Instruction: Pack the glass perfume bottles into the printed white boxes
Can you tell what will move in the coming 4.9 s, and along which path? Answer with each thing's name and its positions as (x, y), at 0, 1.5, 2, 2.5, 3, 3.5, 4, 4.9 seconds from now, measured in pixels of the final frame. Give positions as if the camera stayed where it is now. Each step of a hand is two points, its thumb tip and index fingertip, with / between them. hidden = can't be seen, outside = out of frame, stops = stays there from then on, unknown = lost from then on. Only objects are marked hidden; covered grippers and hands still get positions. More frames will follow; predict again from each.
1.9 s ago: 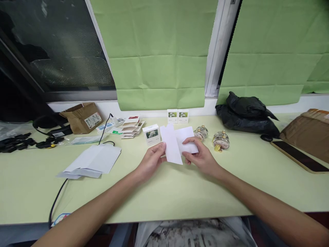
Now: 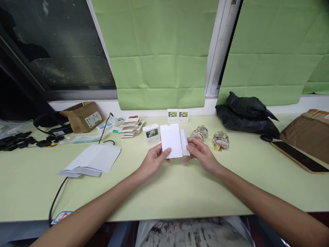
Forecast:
white folded paper insert: (173, 141) (175, 142) (174, 144) (175, 146) (177, 147) (175, 145) (176, 143) (175, 142)
left hand: (173, 149)/(174, 149) (163, 140)/(170, 148) (164, 141)/(169, 152) (165, 143)/(168, 156) (170, 147)/(171, 157) (164, 142)/(168, 152) (173, 149)/(174, 146) (170, 147)/(173, 147)
right hand: (186, 146)/(183, 143) (186, 148)/(183, 143) (187, 148)/(180, 146) (185, 149)/(185, 150) (183, 151)/(183, 148) (185, 153)/(182, 147) (184, 151)/(187, 141) (186, 147)/(186, 138)

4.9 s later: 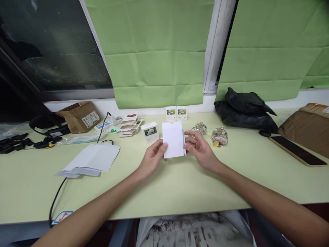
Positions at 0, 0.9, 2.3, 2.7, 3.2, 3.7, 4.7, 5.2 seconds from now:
white folded paper insert: (173, 140) (179, 146) (195, 122) (191, 127) (188, 133) (187, 138) (183, 144) (183, 148)
printed white box: hidden (165, 139) (173, 146) (175, 152) (178, 155) (180, 156) (183, 159) (182, 158)
left hand: (168, 145)/(171, 145) (175, 152)/(173, 151) (176, 160)/(164, 141) (174, 154)/(169, 148) (173, 156)/(169, 139) (172, 157)/(171, 149) (175, 158)/(172, 148) (177, 161)/(172, 147)
right hand: (185, 144)/(184, 136) (189, 152)/(188, 138) (200, 131)/(203, 121) (197, 136)/(200, 122) (195, 140)/(194, 127) (195, 141)/(192, 134) (191, 147)/(190, 146) (192, 148)/(189, 149)

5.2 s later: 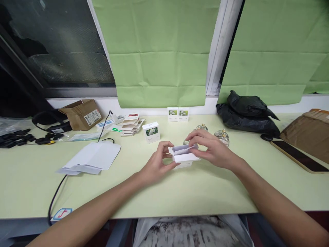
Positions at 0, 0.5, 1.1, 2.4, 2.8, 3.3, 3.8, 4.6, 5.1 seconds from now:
printed white box: (184, 160) (183, 160) (183, 161) (179, 155) (179, 156) (180, 156) (180, 155) (181, 157) (181, 158)
glass perfume bottle: hidden hidden hidden (192, 140) (193, 140) (193, 139) (192, 136) (187, 141) (183, 143)
left hand: (178, 163)/(173, 148) (177, 162)/(175, 148) (176, 162)/(180, 154) (169, 156)/(174, 151) (172, 156)/(175, 148) (172, 157)/(176, 150) (173, 156)/(177, 149) (173, 157)/(177, 150) (178, 157)/(174, 143)
right hand: (193, 149)/(190, 151) (193, 150)/(189, 153) (195, 150)/(190, 149) (194, 144)/(191, 136) (193, 143)/(192, 142) (194, 143)/(192, 141) (195, 136)/(198, 138) (194, 139)/(196, 142) (191, 145)/(189, 134)

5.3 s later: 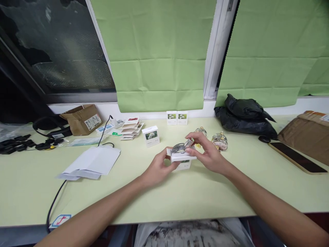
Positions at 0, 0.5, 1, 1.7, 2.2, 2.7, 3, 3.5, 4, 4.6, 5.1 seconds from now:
left hand: (180, 161)/(179, 155) (181, 160)/(179, 157) (181, 160)/(179, 156) (181, 159)/(180, 155) (180, 160)/(180, 154) (179, 160)/(178, 152) (176, 161)/(171, 147) (174, 161)/(173, 150) (173, 160)/(175, 150) (174, 158)/(177, 151) (174, 156)/(170, 144)
right hand: (189, 150)/(186, 139) (189, 149)/(183, 139) (189, 149)/(178, 138) (189, 148)/(184, 145) (187, 152)/(179, 151) (186, 154)/(180, 154) (191, 149)/(188, 149) (191, 152)/(185, 153) (191, 151)/(186, 154) (195, 151)/(190, 148) (190, 151)/(186, 148)

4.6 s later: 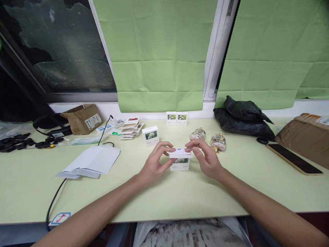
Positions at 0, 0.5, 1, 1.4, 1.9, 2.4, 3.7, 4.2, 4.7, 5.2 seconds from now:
printed white box: (180, 161) (180, 159) (181, 161) (181, 167) (182, 169) (183, 167) (178, 153) (181, 148) stops
printed white box: (151, 136) (151, 136) (151, 136) (151, 136) (151, 136) (151, 136) (150, 136) (155, 140) (164, 145) (166, 144)
left hand: (173, 158)/(176, 151) (173, 156)/(170, 143) (179, 167)/(173, 154) (179, 176)/(171, 162) (180, 178)/(173, 165) (180, 177)/(178, 163) (157, 140)/(146, 126) (157, 142)/(153, 137) (165, 149)/(164, 141) (172, 145)/(172, 135)
right hand: (194, 151)/(189, 148) (188, 151)/(185, 148) (190, 156)/(187, 158) (191, 163)/(188, 164) (189, 167)/(190, 170) (186, 161)/(185, 162) (181, 155)/(182, 140) (184, 149)/(186, 136) stops

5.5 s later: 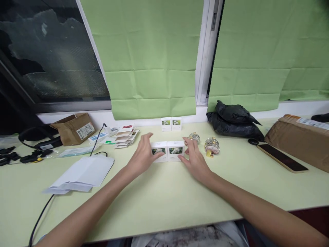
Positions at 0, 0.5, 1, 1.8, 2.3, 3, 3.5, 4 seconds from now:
printed white box: (176, 152) (173, 145) (177, 130) (177, 126) stops
printed white box: (159, 152) (158, 145) (165, 131) (166, 127) stops
left hand: (163, 153)/(156, 139) (156, 149)/(152, 145) (162, 134)/(159, 131) (164, 134)/(161, 128) (161, 149)/(161, 146) (158, 157)/(161, 153) (159, 158)/(162, 152) (154, 153)/(157, 149)
right hand: (182, 155)/(182, 139) (178, 145)/(176, 138) (177, 129)/(178, 124) (178, 126)/(180, 121) (183, 124)/(184, 120) (183, 162)/(182, 163) (184, 160)/(185, 164) (184, 160)/(185, 165)

